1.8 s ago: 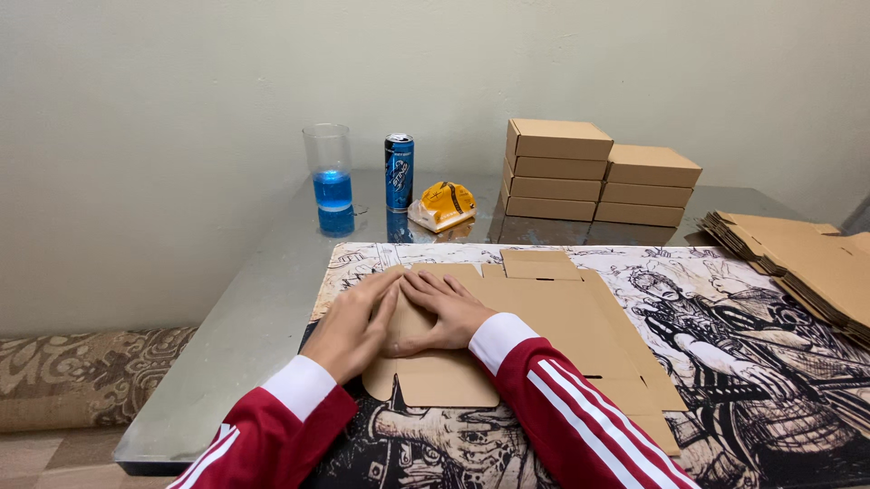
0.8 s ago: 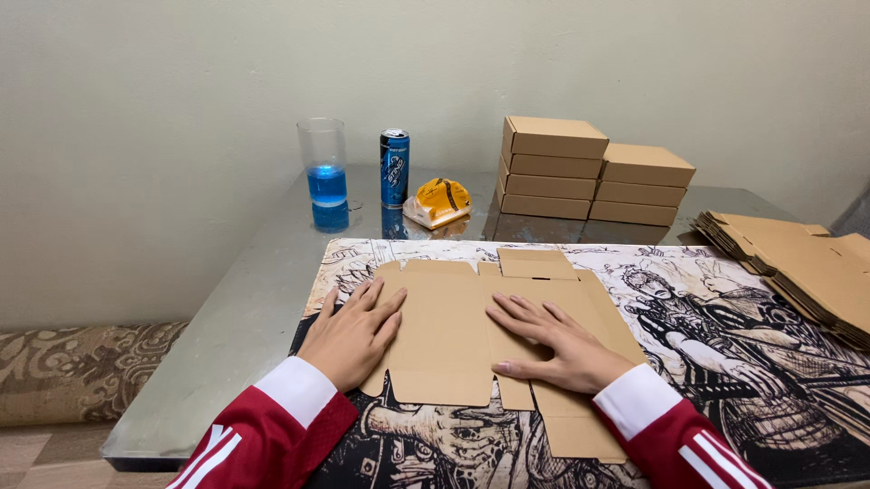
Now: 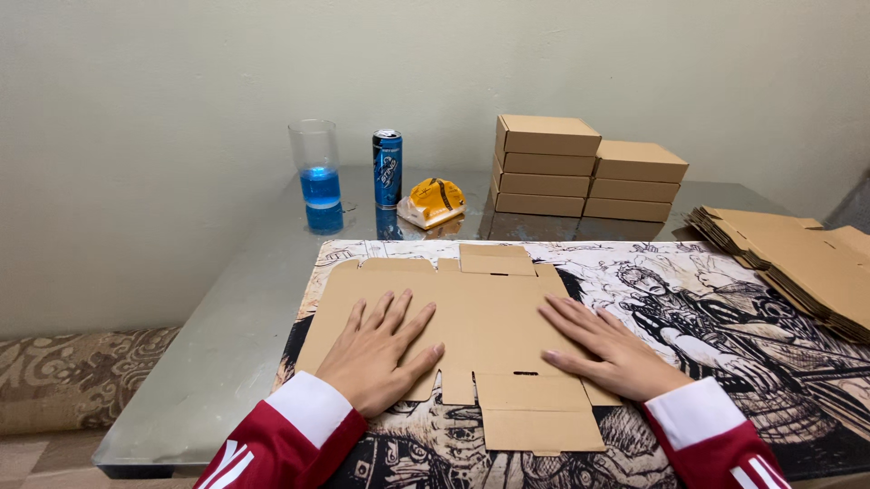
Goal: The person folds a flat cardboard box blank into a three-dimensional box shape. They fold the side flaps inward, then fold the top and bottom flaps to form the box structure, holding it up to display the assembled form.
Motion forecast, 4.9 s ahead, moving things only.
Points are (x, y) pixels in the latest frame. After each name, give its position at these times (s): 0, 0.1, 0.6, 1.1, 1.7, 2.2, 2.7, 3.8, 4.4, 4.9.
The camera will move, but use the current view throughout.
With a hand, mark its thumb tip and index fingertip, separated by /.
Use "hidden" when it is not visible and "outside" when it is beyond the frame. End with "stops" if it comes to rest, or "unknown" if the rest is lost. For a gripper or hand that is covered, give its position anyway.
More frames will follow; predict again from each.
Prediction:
left hand: (440, 350)/(435, 303) (443, 352)/(435, 304) (454, 365)/(437, 305) (455, 366)/(438, 305) (455, 366)/(438, 304) (456, 366)/(438, 304) (456, 366)/(438, 305) (456, 366)/(439, 305) (455, 366)/(441, 306) (456, 365)/(455, 314)
right hand: (549, 361)/(538, 306) (555, 353)/(542, 306) (585, 382)/(551, 315) (569, 372)/(550, 310) (554, 413)/(536, 315) (487, 413)/(488, 324) (495, 416)/(489, 325) (577, 374)/(552, 313) (568, 379)/(550, 310) (552, 327)/(545, 295)

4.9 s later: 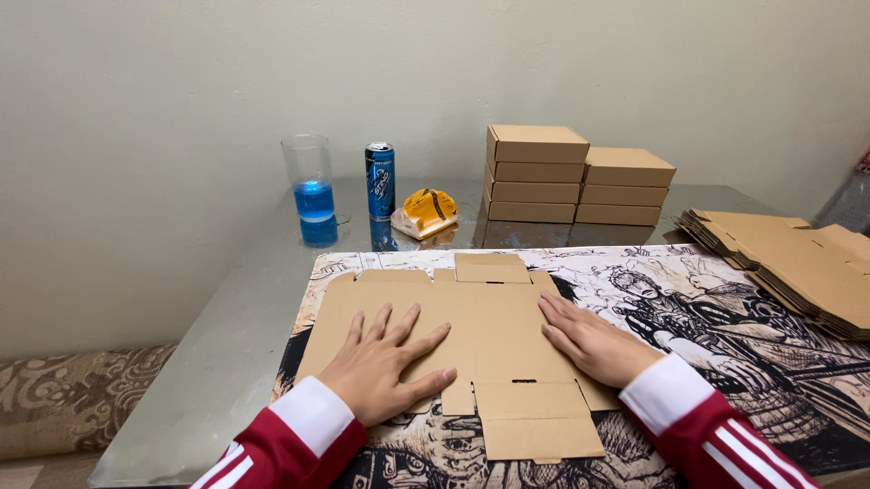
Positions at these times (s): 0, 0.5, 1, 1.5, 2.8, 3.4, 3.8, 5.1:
left hand: (451, 376)/(450, 325) (472, 370)/(453, 333) (471, 297)/(458, 302) (477, 297)/(461, 275) (471, 294)/(465, 273) (471, 293)/(465, 273) (473, 295)/(464, 274) (408, 320)/(394, 290)
right hand: (547, 333)/(539, 302) (529, 285)/(537, 281) (516, 273)/(522, 270) (487, 279)/(506, 271) (482, 279)/(490, 270) (484, 279)/(490, 273) (481, 280)/(490, 268) (547, 307)/(538, 284)

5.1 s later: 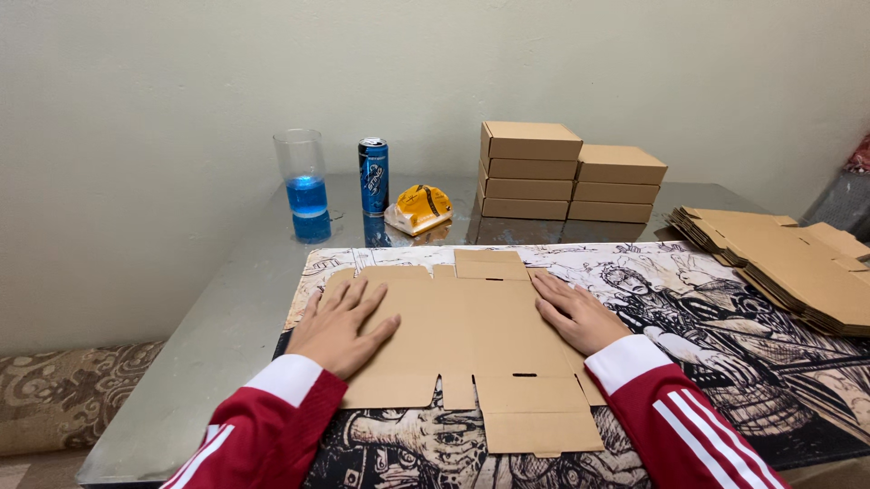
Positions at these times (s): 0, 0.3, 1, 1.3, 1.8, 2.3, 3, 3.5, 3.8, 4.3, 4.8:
right hand: (538, 303)/(530, 280) (541, 305)/(530, 282) (569, 381)/(544, 311) (570, 356)/(545, 314) (557, 401)/(537, 313) (536, 403)/(537, 314) (474, 407)/(466, 325) (557, 405)/(544, 314) (586, 387)/(558, 313) (578, 357)/(557, 312) (542, 361)/(533, 313)

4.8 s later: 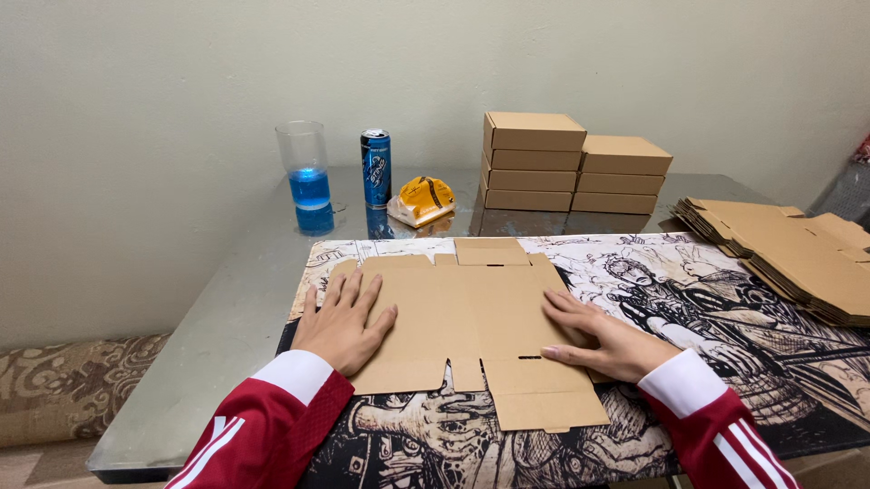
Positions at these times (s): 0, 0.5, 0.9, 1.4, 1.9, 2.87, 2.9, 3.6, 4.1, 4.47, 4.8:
left hand: (395, 306)/(379, 278) (447, 312)/(396, 278) (494, 308)/(455, 274) (484, 288)/(447, 258) (463, 285)/(448, 261) (378, 290)/(369, 273) (370, 292)/(361, 275) (362, 308)/(341, 282) (364, 316)/(346, 283) stops
right hand: (545, 351)/(536, 304) (525, 364)/(518, 306) (528, 395)/(522, 307) (515, 388)/(519, 306) (496, 377)/(490, 315) (569, 354)/(555, 303) (569, 354)/(555, 303) (568, 343)/(571, 298) (571, 333)/(566, 297) (570, 332)/(566, 299) (569, 351)/(572, 300)

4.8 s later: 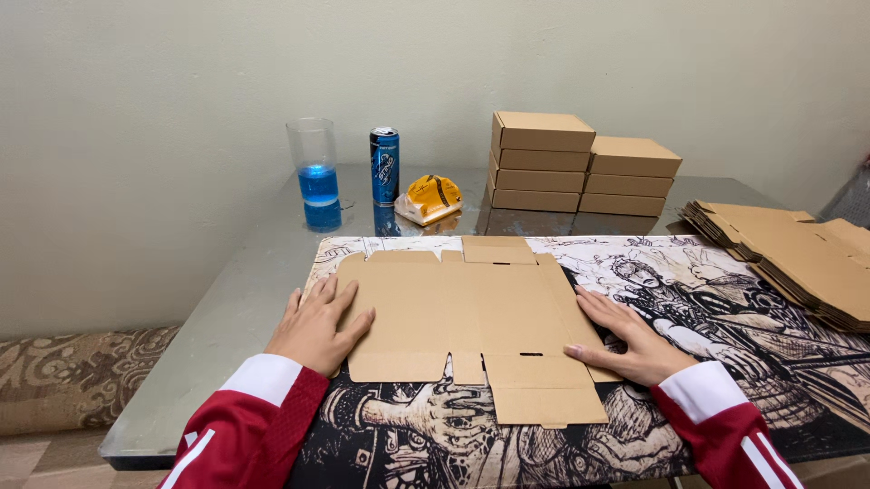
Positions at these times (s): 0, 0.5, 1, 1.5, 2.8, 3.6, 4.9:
left hand: (374, 310)/(356, 284) (388, 320)/(366, 287) (400, 327)/(375, 285) (400, 327)/(375, 286) (402, 325)/(379, 285) (448, 322)/(439, 286) (485, 287)/(476, 262)
right hand: (575, 351)/(579, 300) (556, 352)/(567, 301) (548, 353)/(548, 309) (545, 390)/(538, 313) (539, 373)/(538, 312) (552, 342)/(550, 301) (499, 271)/(520, 253)

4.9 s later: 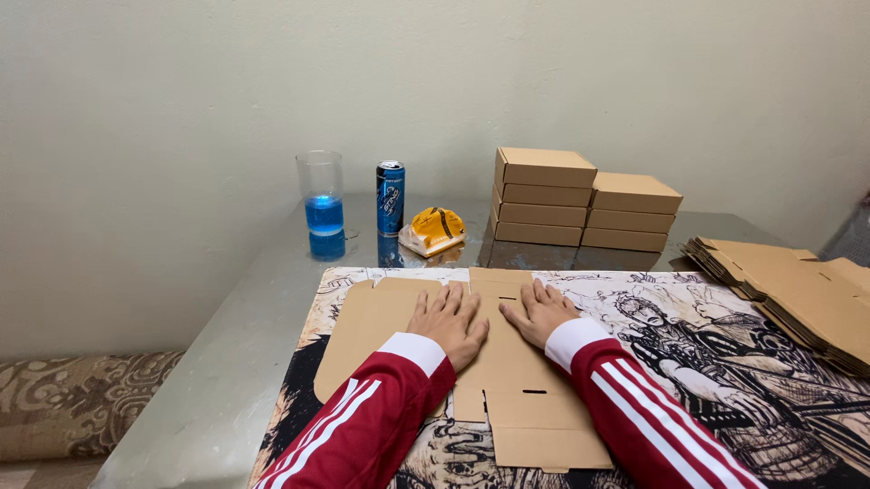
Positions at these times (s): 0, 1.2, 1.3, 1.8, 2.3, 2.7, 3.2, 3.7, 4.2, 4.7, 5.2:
flat brown cardboard box blank: (465, 342) (467, 345) (468, 347) (469, 346) (473, 342) (478, 332) (474, 381) (504, 354) (481, 330) (474, 315) (526, 211)
left hand: (487, 322)/(478, 296) (375, 321)/(352, 294) (377, 319)/(353, 292) (379, 315)/(357, 290) (374, 308)/(353, 285) (364, 300)/(346, 279) (391, 302)/(376, 270) (413, 274)/(395, 250) (336, 265)/(353, 260) (281, 239)/(294, 235) (312, 240)/(326, 208)
right hand: (501, 304)/(522, 286) (587, 359)/(588, 346) (585, 358)/(587, 347) (595, 350)/(583, 342) (607, 342)/(592, 331) (620, 332)/(604, 310) (593, 478)/(593, 415) unknown

